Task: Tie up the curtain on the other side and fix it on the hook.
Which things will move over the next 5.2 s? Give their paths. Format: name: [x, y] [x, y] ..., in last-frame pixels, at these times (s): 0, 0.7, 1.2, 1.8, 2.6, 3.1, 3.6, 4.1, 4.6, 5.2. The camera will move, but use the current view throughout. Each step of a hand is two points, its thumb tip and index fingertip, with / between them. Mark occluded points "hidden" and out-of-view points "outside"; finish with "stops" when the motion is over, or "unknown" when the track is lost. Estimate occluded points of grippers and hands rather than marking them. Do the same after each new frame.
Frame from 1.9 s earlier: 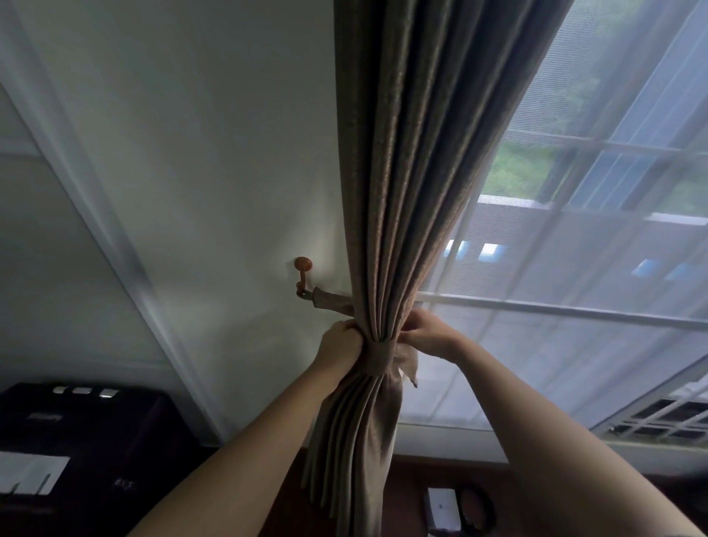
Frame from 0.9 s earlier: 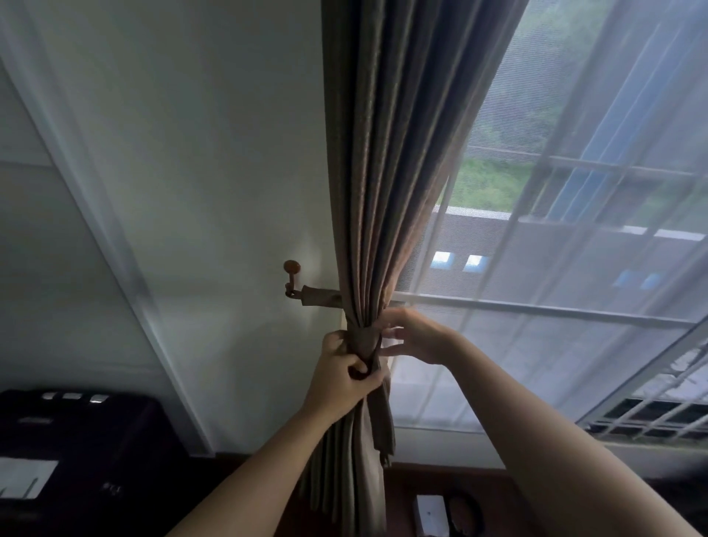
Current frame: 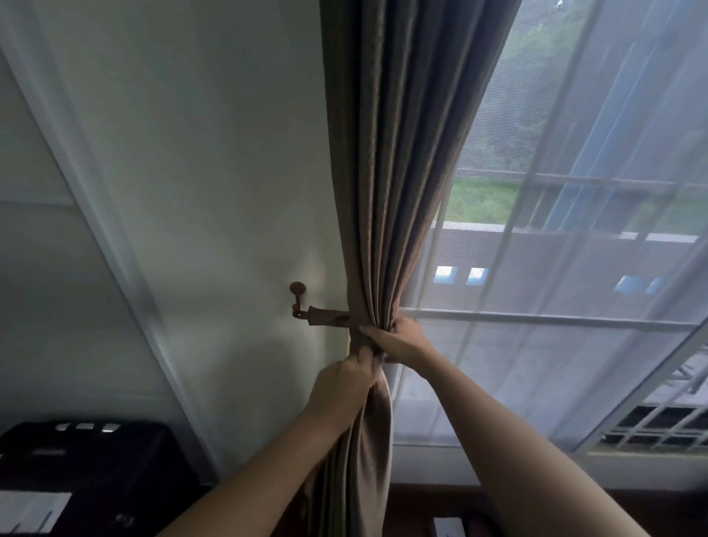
brown pleated curtain: [385, 227] [390, 230] [405, 235] [412, 240] [415, 246] [409, 251] [372, 257] [364, 259] [353, 265] [348, 257]
brown fabric curtain tieback: [362, 341] [339, 357] [333, 351] [342, 337] [346, 345] [353, 347] stops
left hand: [371, 375]/[366, 373] [320, 338]/[321, 340] [295, 344]/[293, 345] [300, 294]/[294, 295] [301, 309]/[299, 316] [341, 391]/[342, 364] [358, 391]/[347, 394] [372, 393]/[358, 394] [361, 375]/[353, 381] [361, 378]/[349, 387]
right hand: [361, 326]/[367, 329] [362, 328]/[365, 332] [366, 325]/[369, 326] [367, 322]/[367, 321] [363, 323]/[368, 319] [377, 383]/[375, 360] [374, 380]/[372, 366] [393, 375]/[389, 376] [378, 373]/[381, 375] [380, 371]/[379, 374]

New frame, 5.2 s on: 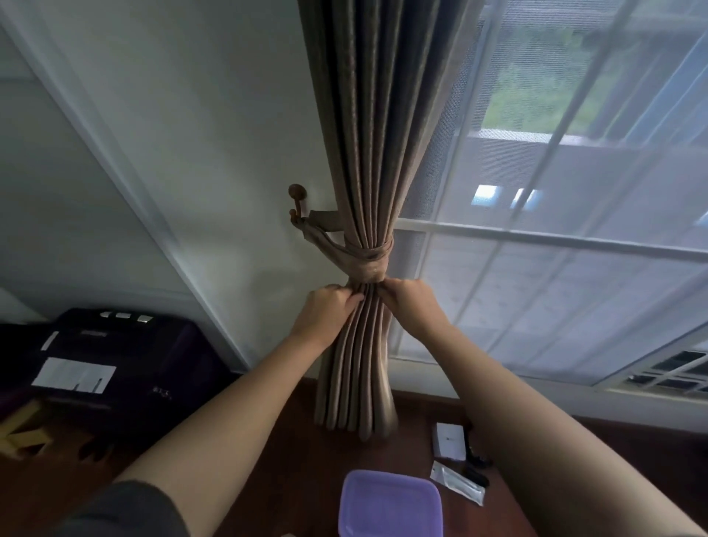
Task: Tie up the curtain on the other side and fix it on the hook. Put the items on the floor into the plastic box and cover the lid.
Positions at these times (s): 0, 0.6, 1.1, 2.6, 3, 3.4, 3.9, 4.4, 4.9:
brown pleated curtain: [373, 166] [370, 415] stops
purple plastic box: [391, 509] [391, 509] [391, 509] [386, 515] [424, 528] [422, 531] [424, 531] outside outside
purple plastic lid: [391, 506] [391, 506] [391, 506] [382, 506] [421, 519] [417, 519] [416, 516] [446, 496] [540, 520]
left hand: [359, 292]/[347, 300] [360, 399]/[347, 410] [396, 523]/[385, 515] [356, 473]/[342, 469] [389, 481]/[378, 479] [389, 482]/[375, 477] [390, 477]/[378, 478] [420, 456]/[407, 449] [480, 523]/[470, 500]
right hand: [382, 286]/[382, 290] [411, 391]/[419, 385] [466, 534]/[473, 501] [428, 503]/[439, 487] [467, 516]/[475, 504] [465, 514]/[472, 505] [465, 511]/[472, 504] [504, 502]/[507, 494] outside

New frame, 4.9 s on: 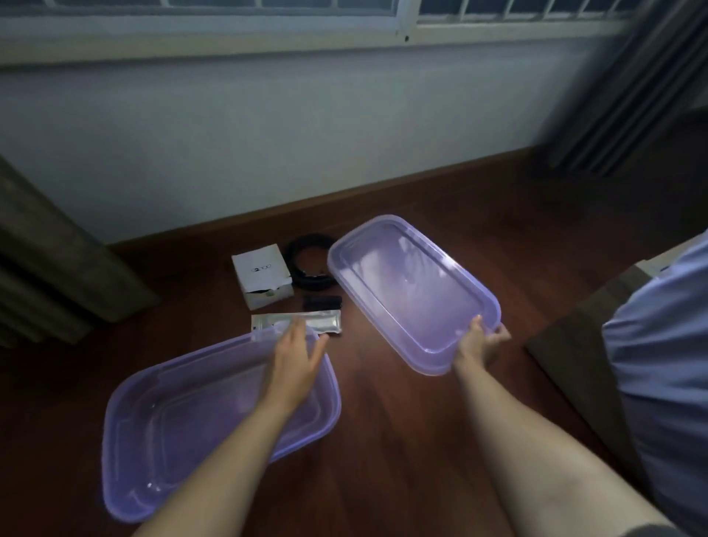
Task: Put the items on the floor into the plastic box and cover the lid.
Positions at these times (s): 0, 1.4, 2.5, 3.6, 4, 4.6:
purple plastic box: [216, 419] [216, 419] [281, 397] [293, 407] [276, 401] [278, 399]
purple plastic lid: [413, 292] [413, 319] stops
small white cardboard box: [262, 276] [262, 276] [262, 276] [263, 386] [229, 397] [230, 394]
left hand: [321, 334]/[301, 317] [294, 372]/[280, 339] [252, 301]/[236, 276] [242, 419]/[254, 392] [197, 465]/[221, 413] [254, 422]/[243, 377]
right hand: [478, 318]/[492, 325] [312, 316]/[323, 303] [352, 338]/[351, 332] [352, 340]/[350, 333] [354, 335]/[352, 329] [354, 335]/[351, 328]

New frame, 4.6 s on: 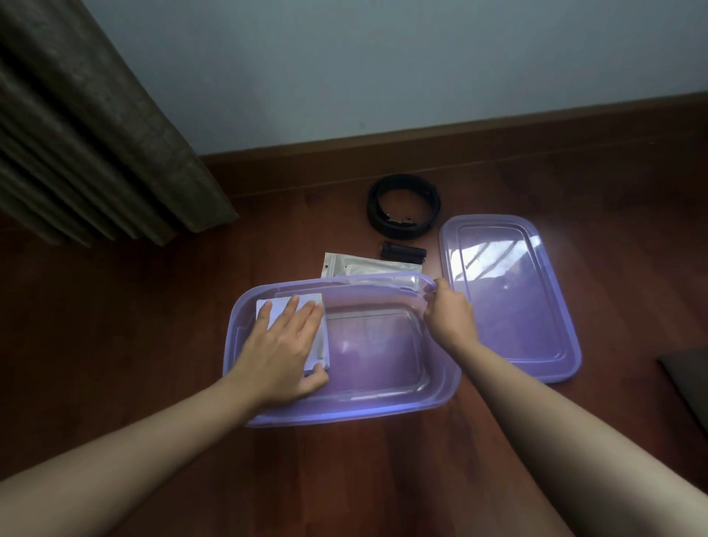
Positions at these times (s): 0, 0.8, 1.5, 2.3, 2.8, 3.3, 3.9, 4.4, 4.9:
purple plastic box: [345, 352] [368, 347] [344, 357] [338, 347] [345, 357] stops
coiled black belt: [403, 206] [405, 206] [407, 241] [385, 338] stops
small black cylinder: [403, 252] [403, 252] [403, 252] [403, 252] [411, 255] [403, 252] [383, 342] stops
silver foil packet: [372, 268] [372, 268] [372, 268] [372, 268] [372, 268] [372, 268] [372, 268] [386, 254] [346, 326]
left hand: [314, 367]/[309, 318] [378, 219]/[395, 213] [379, 286]/[381, 276] [358, 412]/[358, 386] [411, 246]/[414, 231] [403, 263]/[396, 260] [387, 264]/[380, 261] [375, 257]/[372, 248] [337, 300]/[345, 296]

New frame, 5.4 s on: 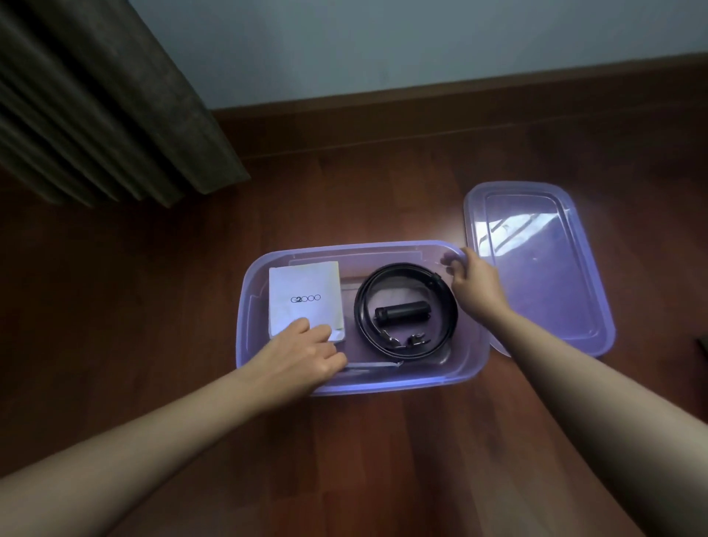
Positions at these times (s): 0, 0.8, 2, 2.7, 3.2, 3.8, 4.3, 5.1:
purple plastic lid: [538, 267] [538, 267] [538, 267] [538, 255] [569, 219] [401, 242] [362, 311] [362, 314]
silver foil packet: [354, 365] [348, 361] [332, 362] stops
left hand: [321, 357]/[326, 366] [326, 359]/[341, 335] [284, 284]/[247, 247] [275, 285]/[247, 255] [266, 277]/[247, 256] [262, 275]/[249, 257] [237, 283]/[249, 287] [257, 257]/[259, 249]
right hand: [456, 262]/[446, 261] [457, 263]/[447, 259] [518, 285]/[601, 276] [537, 271]/[626, 277] [596, 227]/[653, 248] [456, 232]/[487, 237] [395, 281]/[405, 243] [379, 273]/[389, 228]

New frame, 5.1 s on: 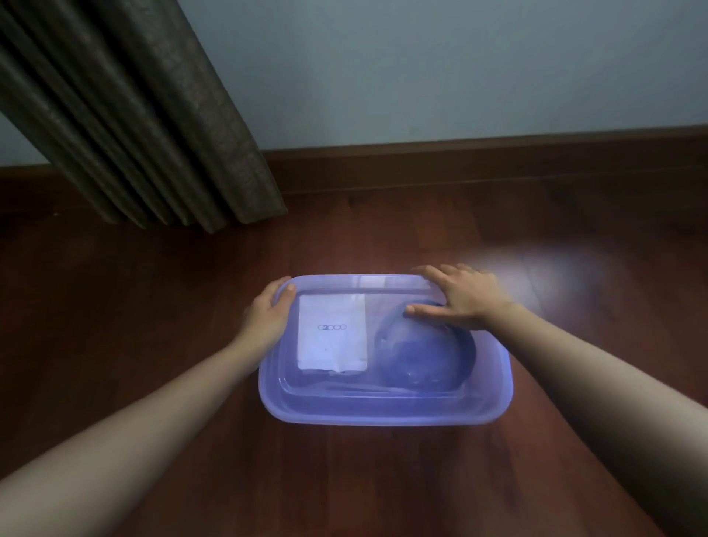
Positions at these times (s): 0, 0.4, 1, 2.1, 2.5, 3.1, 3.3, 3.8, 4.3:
purple plastic box: [382, 354] [382, 357] [384, 354] [235, 278] [70, 295] outside outside outside outside
purple plastic lid: [385, 347] [381, 348] [383, 344] [238, 266] [85, 284] outside outside outside [10, 218]
small white cardboard box: [332, 332] [332, 332] [332, 332] [171, 259] [33, 286] outside outside outside outside
coiled black belt: [425, 348] [425, 348] [425, 348] [289, 260] [140, 274] [31, 278] [22, 269] [33, 253] [50, 218]
small black cylinder: [423, 349] [423, 349] [423, 349] [292, 270] [144, 281] [36, 284] [27, 275] [34, 259] hidden
silver foil packet: [352, 390] [352, 390] [352, 390] [210, 330] [75, 342] hidden hidden hidden hidden
left hand: [291, 285]/[292, 277] [273, 290]/[291, 317] [265, 291]/[291, 327] [71, 260]/[111, 305] outside outside outside outside outside
right hand: [405, 308]/[414, 266] [462, 284]/[476, 282] [478, 289]/[476, 306] [318, 278]/[340, 259] [129, 293]/[171, 250] [48, 281]/[72, 264] [31, 278]/[43, 247] [14, 273]/[56, 253] [39, 249]/[47, 209]

